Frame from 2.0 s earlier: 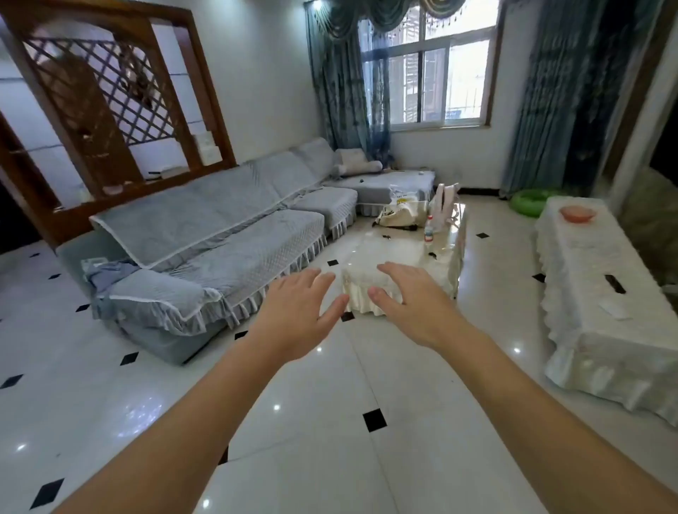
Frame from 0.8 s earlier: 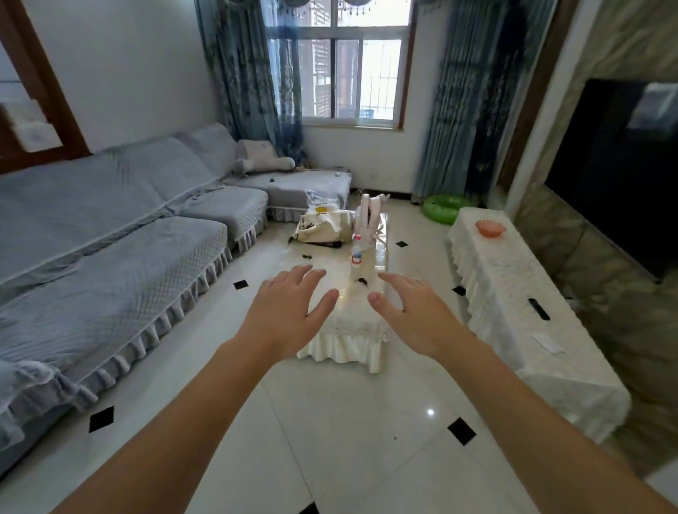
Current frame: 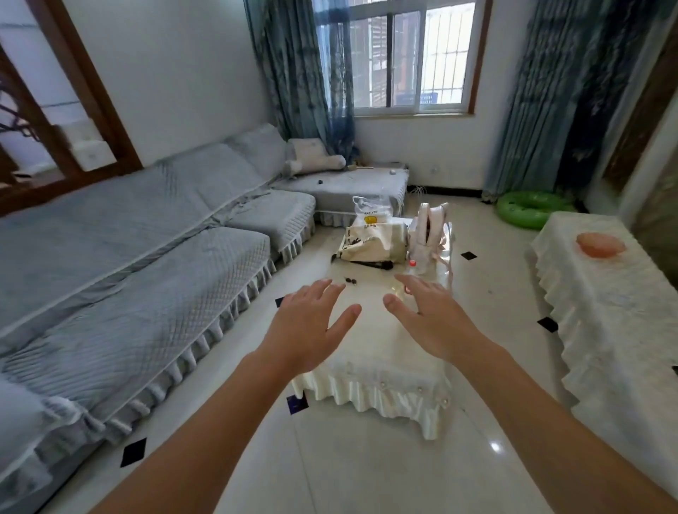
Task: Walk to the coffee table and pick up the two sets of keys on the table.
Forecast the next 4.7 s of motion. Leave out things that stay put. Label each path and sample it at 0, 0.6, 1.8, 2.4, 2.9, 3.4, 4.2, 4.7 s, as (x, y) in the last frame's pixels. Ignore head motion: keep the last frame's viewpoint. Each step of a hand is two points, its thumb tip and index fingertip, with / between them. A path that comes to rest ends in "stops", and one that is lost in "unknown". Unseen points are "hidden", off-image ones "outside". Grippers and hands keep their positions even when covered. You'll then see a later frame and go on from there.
set of black-headed keys: (417, 319) (417, 319) (417, 319) (417, 319) (417, 319) (417, 319) (412, 318) (395, 325)
left hand: (355, 306)/(343, 282) (350, 221)/(348, 215) (366, 199)/(363, 199) (362, 206)/(363, 205) (380, 254)/(379, 256) (389, 305)/(388, 306) (388, 302)/(388, 301) (376, 300)/(375, 301)
right hand: (387, 293)/(396, 271) (368, 219)/(379, 210) (377, 198)/(383, 198) (374, 205)/(383, 206) (391, 262)/(399, 267) (400, 305)/(408, 309) (407, 313)/(414, 312) (391, 318)/(394, 318)

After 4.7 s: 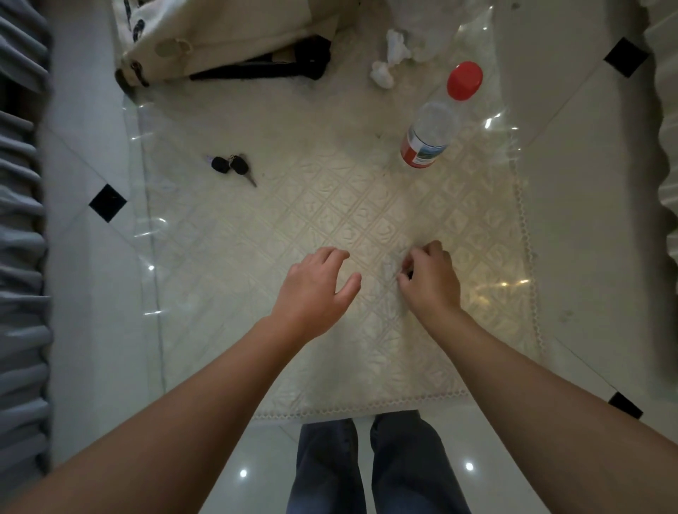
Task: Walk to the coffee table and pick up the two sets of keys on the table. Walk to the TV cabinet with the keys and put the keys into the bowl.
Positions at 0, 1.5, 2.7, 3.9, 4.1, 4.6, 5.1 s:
set of black-headed keys: (410, 273) (315, 248) (306, 242) (357, 296) hidden hidden hidden
set of black-headed keys: (231, 165) (231, 165) (259, 220) (260, 266) hidden hidden hidden
left hand: (358, 272)/(346, 253) (267, 253)/(261, 234) (240, 220)/(247, 210) (235, 267)/(225, 266) unknown
right hand: (401, 272)/(407, 267) (321, 235)/(323, 243) (310, 248)/(312, 238) (368, 272)/(376, 281) unknown

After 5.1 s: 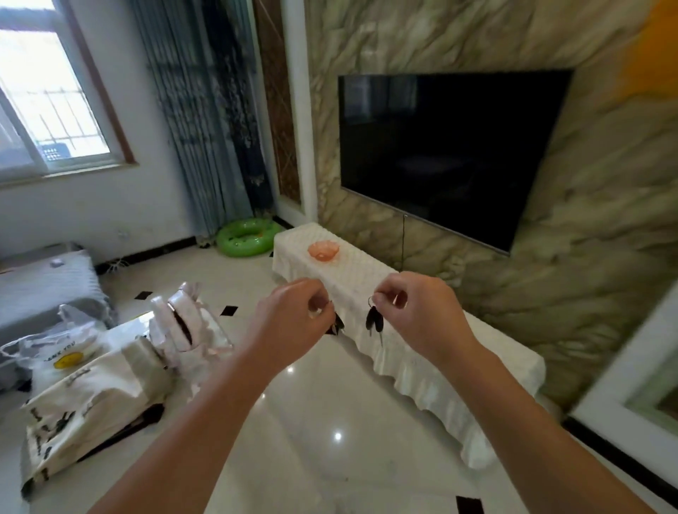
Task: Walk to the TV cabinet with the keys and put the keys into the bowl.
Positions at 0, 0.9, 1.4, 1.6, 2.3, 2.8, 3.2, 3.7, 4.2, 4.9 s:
set of black-headed keys: (374, 318) (394, 265) (395, 228) (401, 213) (332, 191) (306, 173) (297, 166) (303, 164) (306, 169) (315, 227)
set of black-headed keys: (336, 323) (365, 254) (378, 221) (386, 208) (320, 182) (297, 167) (290, 158) (294, 156) (297, 159) (308, 213)
left hand: (330, 305)/(325, 310) (366, 251)/(361, 254) (374, 221)/(371, 222) (378, 209)/(375, 211) (315, 185)/(313, 187) (293, 169)/(292, 170) (286, 160)/(284, 162) (293, 159)/(292, 161) (299, 168)/(298, 168) (309, 224)/(309, 224)
right hand: (375, 294)/(374, 300) (397, 250)/(395, 254) (396, 216)/(394, 219) (397, 204)/(395, 205) (330, 183)/(329, 185) (305, 167)/(305, 169) (296, 160)/(295, 162) (302, 160)/(302, 161) (310, 169)/(308, 169) (320, 229)/(318, 230)

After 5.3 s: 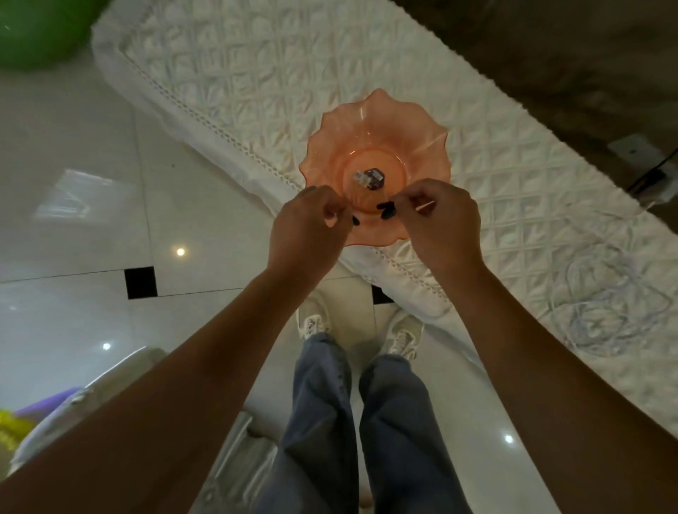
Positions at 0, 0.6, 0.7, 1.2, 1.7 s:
set of black-headed keys: (355, 220) (372, 216) (371, 219) (377, 182) (377, 182)
left hand: (345, 212)/(343, 214) (361, 211)/(357, 214) (361, 217)/(355, 220) (359, 221)/(356, 223) (360, 208)/(356, 220)
right hand: (399, 195)/(394, 198) (402, 208)/(401, 205) (400, 216)/(401, 215) (402, 224)/(402, 224) (398, 220)/(395, 221)

